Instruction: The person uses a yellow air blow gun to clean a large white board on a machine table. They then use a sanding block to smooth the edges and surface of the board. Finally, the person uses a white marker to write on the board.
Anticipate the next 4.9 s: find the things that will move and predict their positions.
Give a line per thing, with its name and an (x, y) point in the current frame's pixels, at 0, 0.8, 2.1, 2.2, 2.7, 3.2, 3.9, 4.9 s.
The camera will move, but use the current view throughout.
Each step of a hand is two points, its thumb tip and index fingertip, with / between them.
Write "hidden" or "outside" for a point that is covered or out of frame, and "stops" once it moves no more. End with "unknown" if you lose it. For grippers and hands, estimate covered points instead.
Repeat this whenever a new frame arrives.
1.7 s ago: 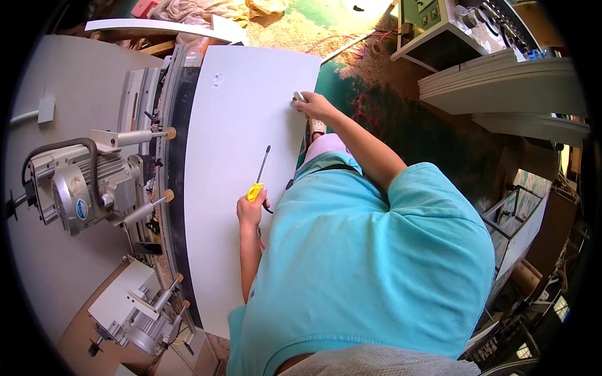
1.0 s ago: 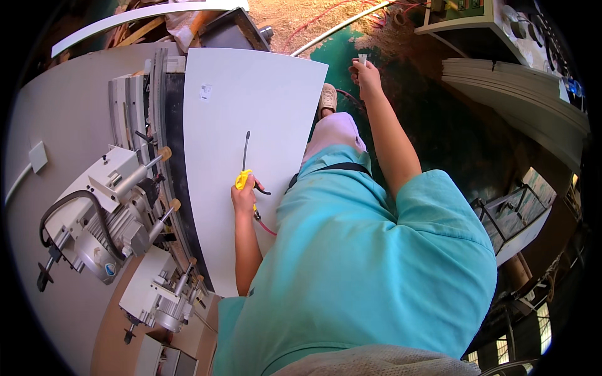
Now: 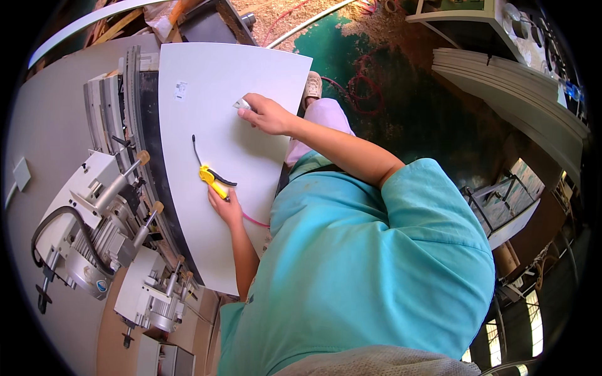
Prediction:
small white tube: (244, 105) (368, 24) (299, 273) (306, 281) (255, 282) (240, 290) (257, 296) (273, 315)
left hand: (230, 190)/(209, 185) (230, 191)/(209, 188) (318, 269)/(319, 268) (318, 274)/(317, 274) (273, 280)/(270, 280) (252, 285)/(247, 286) (237, 285)/(229, 282) (269, 316)/(267, 314)
right hand: (240, 112)/(242, 107) (359, 18)/(358, 21) (303, 276)/(300, 271) (310, 284)/(307, 280) (255, 284)/(260, 280) (238, 291)/(243, 288) (258, 297)/(257, 295) (269, 315)/(271, 313)

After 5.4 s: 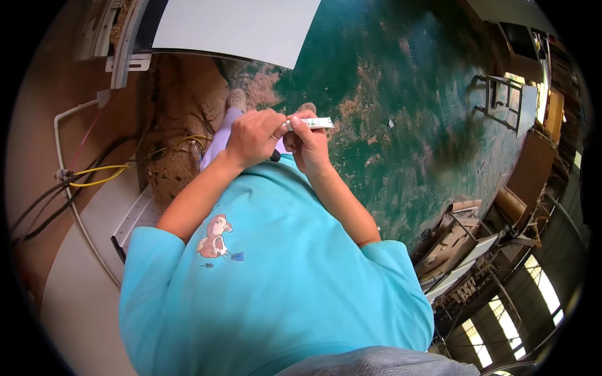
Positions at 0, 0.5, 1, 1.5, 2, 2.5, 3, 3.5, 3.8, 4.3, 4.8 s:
small white tube: (311, 123) (272, 138) (277, 118) (271, 114) (287, 108) (303, 91) (302, 91) (302, 90) (281, 101) (316, 122) (436, 138)
small white tube cap: (286, 124) (252, 124) (253, 103) (249, 100) (207, 40) (195, 24) (195, 24) (207, 36) (248, 91) (282, 104) (391, 121)
left hand: (289, 125)/(283, 123) (252, 116)/(251, 130) (256, 110)/(254, 108) (253, 101)/(251, 97) (211, 39)/(201, 50) (202, 23)/(191, 32) (203, 24)/(192, 32) (212, 41)/(210, 43) (246, 93)/(249, 96) (279, 109)/(286, 101) (387, 122)/(390, 117)
right hand: (295, 119)/(295, 122) (256, 130)/(262, 122) (269, 114)/(271, 104) (260, 109)/(263, 96) (273, 103)/(278, 93) (292, 84)/(300, 80) (291, 85)/(299, 80) (291, 88)/(301, 83) (265, 106)/(278, 89) (296, 121)/(312, 110) (406, 121)/(406, 122)

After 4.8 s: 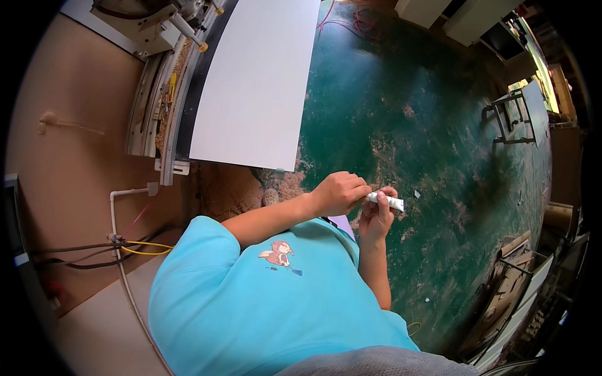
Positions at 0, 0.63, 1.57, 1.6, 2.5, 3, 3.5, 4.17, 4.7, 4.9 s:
yellow air blow gun: hidden outside outside outside outside outside outside outside outside (398, 10)
small white tube: (387, 200) (417, 88) outside outside outside outside hidden hidden hidden hidden
small white tube cap: (368, 196) (391, 106) (348, 6) (349, 4) hidden hidden hidden hidden hidden hidden
left hand: (365, 199)/(365, 194) (391, 110)/(388, 113) (347, 5)/(350, 10) (348, 3)/(351, 8) outside outside outside outside (379, 6)/(382, 14) (402, 31)/(406, 37)
right hand: (383, 192)/(384, 193) (397, 103)/(393, 97) outside/(349, 2) outside outside outside outside outside outside outside

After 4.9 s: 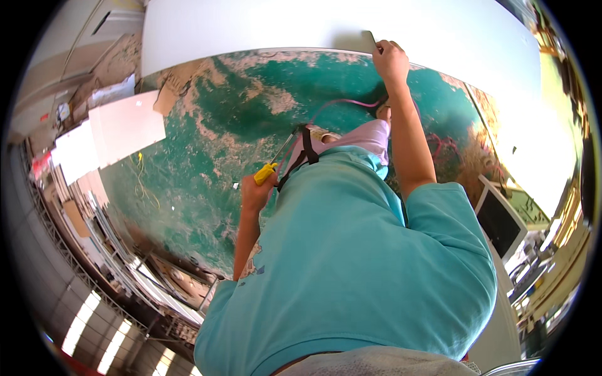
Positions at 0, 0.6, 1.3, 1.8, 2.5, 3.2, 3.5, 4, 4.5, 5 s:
yellow air blow gun: (265, 173) (167, 151) (116, 101) (95, 114) (97, 115) (124, 83) (122, 57) (108, 40) (191, 75) (456, 154)
flat gray sanding tool: (373, 41) (372, 29) (292, 43) (214, 50) (167, 93) (273, 36) hidden hidden hidden hidden
left hand: (274, 175)/(274, 179) (202, 158)/(206, 163) (152, 114)/(154, 116) (126, 121)/(129, 122) (130, 120)/(133, 120) (155, 88)/(154, 94) (164, 61)/(169, 66) (139, 36)/(148, 22) (207, 29)/(201, 17) (338, 39)/(359, 26)
right hand: (378, 46)/(377, 47) (368, 35)/(373, 34) (293, 50)/(295, 45) (210, 59)/(214, 53) (167, 97)/(169, 93) (270, 43)/(274, 38) unknown

